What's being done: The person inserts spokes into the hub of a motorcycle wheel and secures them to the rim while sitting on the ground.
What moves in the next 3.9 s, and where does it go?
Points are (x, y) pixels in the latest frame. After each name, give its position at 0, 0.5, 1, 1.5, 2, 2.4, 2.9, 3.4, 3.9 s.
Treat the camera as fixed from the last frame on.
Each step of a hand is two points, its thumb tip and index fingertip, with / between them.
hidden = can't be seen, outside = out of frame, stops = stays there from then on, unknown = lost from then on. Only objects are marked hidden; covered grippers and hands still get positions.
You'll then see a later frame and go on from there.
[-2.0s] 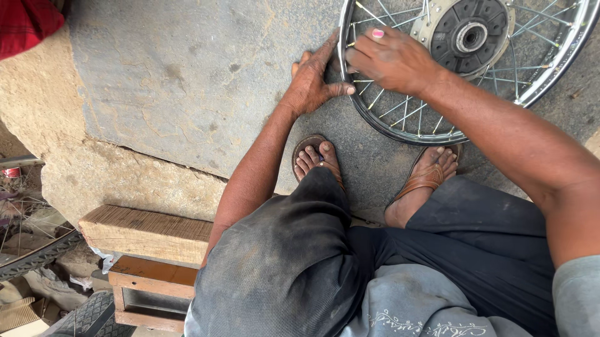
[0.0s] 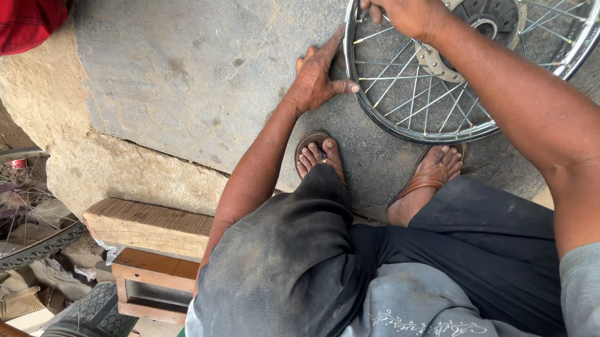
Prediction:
small metal spoke wrench: (401, 31) (403, 30) (387, 33) (366, 37) (380, 28) (389, 21) (366, 53) (383, 43) (401, 32)
right hand: (365, 12)/(371, 18) (366, 15)/(372, 20) (369, 3)/(371, 12) (360, 37)/(364, 38) (366, 11)/(370, 13) outside/(371, 10) (372, 50)/(373, 47) (364, 31)/(365, 34) (372, 4)/(379, 27)

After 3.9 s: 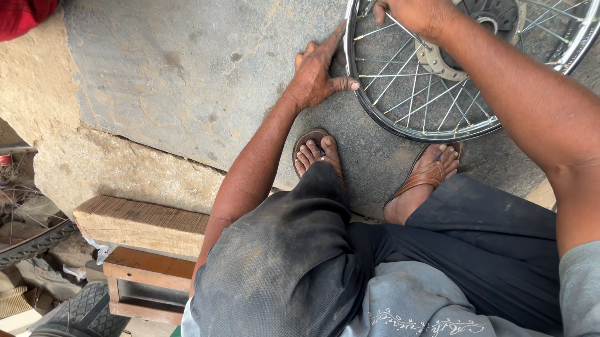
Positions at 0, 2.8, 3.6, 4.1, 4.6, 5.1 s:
small metal spoke wrench: (404, 29) hidden (367, 53) hidden hidden hidden
left hand: (358, 94)/(344, 26) (359, 94)/(343, 24) (358, 91)/(342, 21) (357, 94)/(342, 22) (356, 92)/(342, 23) (357, 80)/(340, 18)

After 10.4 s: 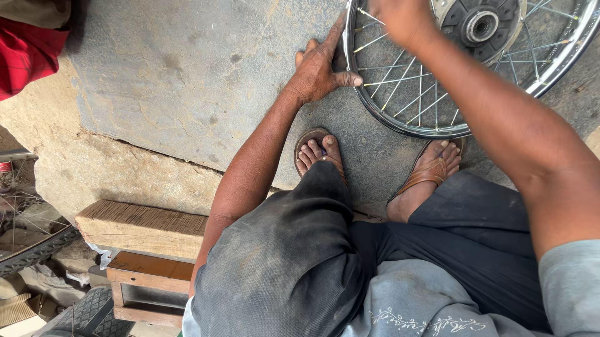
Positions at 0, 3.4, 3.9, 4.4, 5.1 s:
left hand: (360, 89)/(343, 18) (363, 90)/(346, 19) (360, 90)/(345, 19) (360, 68)/(339, 16) (368, 90)/(343, 30)

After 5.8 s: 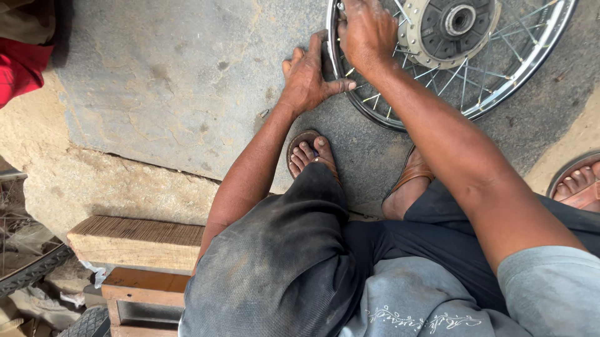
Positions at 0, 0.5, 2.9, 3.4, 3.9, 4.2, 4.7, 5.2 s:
spoked motorcycle wheel with chrome rim: (453, 21) (455, 18) (455, 22) (456, 20) (457, 21) (449, 17) (431, 37) (426, 37)
small metal spoke wrench: (342, 8) (350, 15) hidden hidden hidden hidden outside (326, 75)
left hand: (355, 91)/(328, 33) (355, 89)/(328, 31) (354, 96)/(326, 36) (354, 94)/(327, 34) (355, 95)/(328, 34) (342, 55)/(322, 36) (327, 75)/(301, 52) (307, 53)/(305, 39)
right hand: (345, 19)/(347, 3) (343, 27)/(352, 9) (349, 2)/(352, 0) (350, 4)/outside unknown

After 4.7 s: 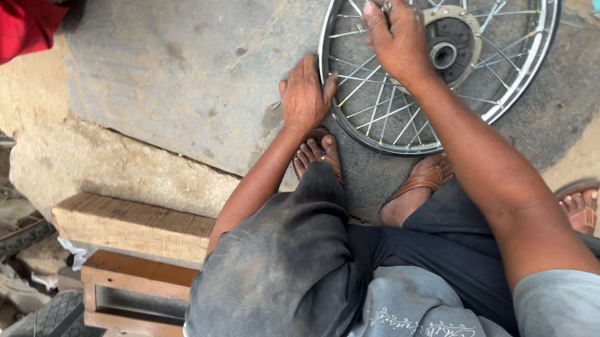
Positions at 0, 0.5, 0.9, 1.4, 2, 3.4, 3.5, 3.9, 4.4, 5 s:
small metal spoke wrench: (385, 8) (335, 78) (343, 2) (344, 4) hidden (340, 7) (330, 44) (337, 5) outside (335, 12)
left hand: (334, 78)/(310, 54) (318, 56)/(316, 42) (316, 57)/(314, 41) (314, 57)/(315, 42) stops
right hand: (364, 7)/(366, 19) (325, 75)/(328, 56) (335, 1)/(334, 21) (334, 7)/(333, 23) (334, 67)/(336, 63) (329, 22)/(330, 29) (331, 52)/(333, 49) (329, 9)/(330, 23) (328, 0)/(330, 18) (322, 32)/(329, 37)

